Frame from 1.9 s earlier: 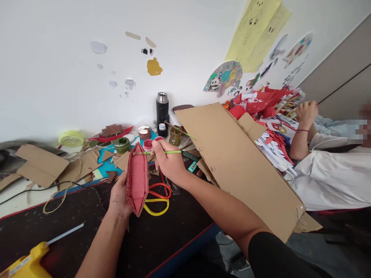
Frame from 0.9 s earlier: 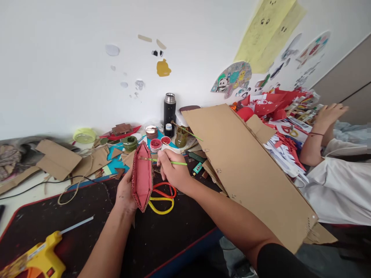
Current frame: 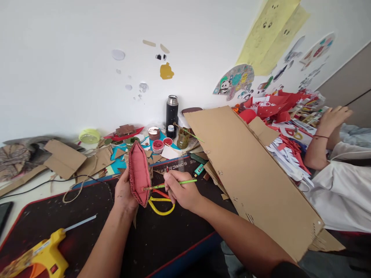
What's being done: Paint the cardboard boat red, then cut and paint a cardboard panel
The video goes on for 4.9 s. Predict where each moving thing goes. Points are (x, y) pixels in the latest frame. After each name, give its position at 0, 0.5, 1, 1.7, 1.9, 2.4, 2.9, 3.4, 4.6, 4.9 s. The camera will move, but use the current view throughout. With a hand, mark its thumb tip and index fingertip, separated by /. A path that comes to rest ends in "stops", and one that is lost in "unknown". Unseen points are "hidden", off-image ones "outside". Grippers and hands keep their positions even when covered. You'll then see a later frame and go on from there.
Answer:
green-handled paintbrush: (170, 185) (175, 170) (174, 172) (175, 166) (177, 169) (176, 164) (172, 140) (166, 141) (176, 151) (174, 156)
right hand: (165, 173)/(167, 188) (173, 159)/(172, 174) (169, 161)/(169, 176) (172, 155)/(171, 170) (171, 157)/(171, 173) (174, 152)/(174, 167) (164, 131)/(167, 143) (158, 136)/(163, 145) (169, 139)/(170, 155) (168, 143)/(170, 160)

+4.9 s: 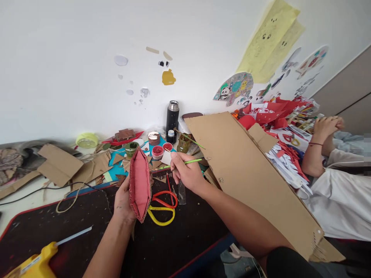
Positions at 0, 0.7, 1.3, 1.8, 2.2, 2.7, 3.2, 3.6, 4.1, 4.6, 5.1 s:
green-handled paintbrush: (176, 165) (177, 164) (177, 159) (178, 158) (177, 158) (178, 158) (178, 159) (178, 158) (178, 154) stops
right hand: (170, 153)/(171, 169) (173, 149)/(173, 166) (174, 146)/(173, 163) (173, 144)/(172, 161) (173, 145)/(172, 161) (173, 144)/(172, 160) (173, 144)/(174, 163) (173, 143)/(173, 161) (175, 140)/(173, 158) stops

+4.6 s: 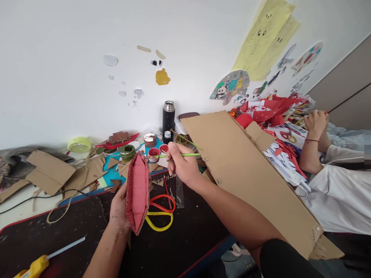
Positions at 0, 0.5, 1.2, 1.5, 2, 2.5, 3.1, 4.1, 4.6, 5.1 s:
green-handled paintbrush: (173, 156) (172, 156) (172, 153) (173, 154) (173, 153) (174, 152) (174, 151) (177, 174) stops
right hand: (170, 142)/(168, 160) (169, 142)/(168, 159) (169, 139)/(167, 157) (170, 140)/(169, 157) (172, 140)/(169, 157) (172, 137)/(169, 155) (175, 136)/(172, 153) (174, 161)/(173, 178) (173, 164)/(172, 181) (175, 164)/(173, 181)

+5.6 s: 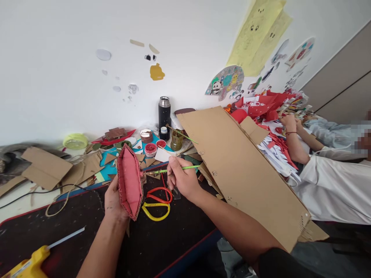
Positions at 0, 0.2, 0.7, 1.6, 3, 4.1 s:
green-handled paintbrush: (170, 170) (171, 176) (172, 176) (172, 177) (171, 180) (171, 173)

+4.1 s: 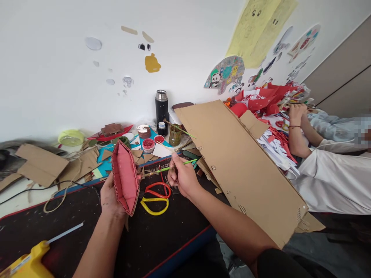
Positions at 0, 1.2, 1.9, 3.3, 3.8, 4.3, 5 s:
green-handled paintbrush: (168, 168) (168, 165) (167, 163) (165, 184) (165, 182) (165, 179) (166, 176)
right hand: (173, 151)/(172, 167) (173, 147)/(172, 165) (171, 145)/(170, 162) (170, 161)/(170, 179) (171, 161)/(171, 179) (171, 160)/(171, 177) (170, 157)/(170, 174)

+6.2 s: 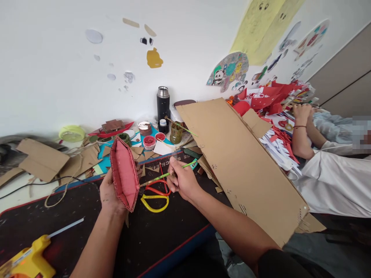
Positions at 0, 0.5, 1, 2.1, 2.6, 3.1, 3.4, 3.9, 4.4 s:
green-handled paintbrush: (167, 175) (166, 177) (164, 183) (164, 184) (160, 189) (162, 186) stops
right hand: (171, 155)/(171, 172) (171, 158)/(171, 176) (168, 162)/(169, 180) (165, 165)/(167, 183) stops

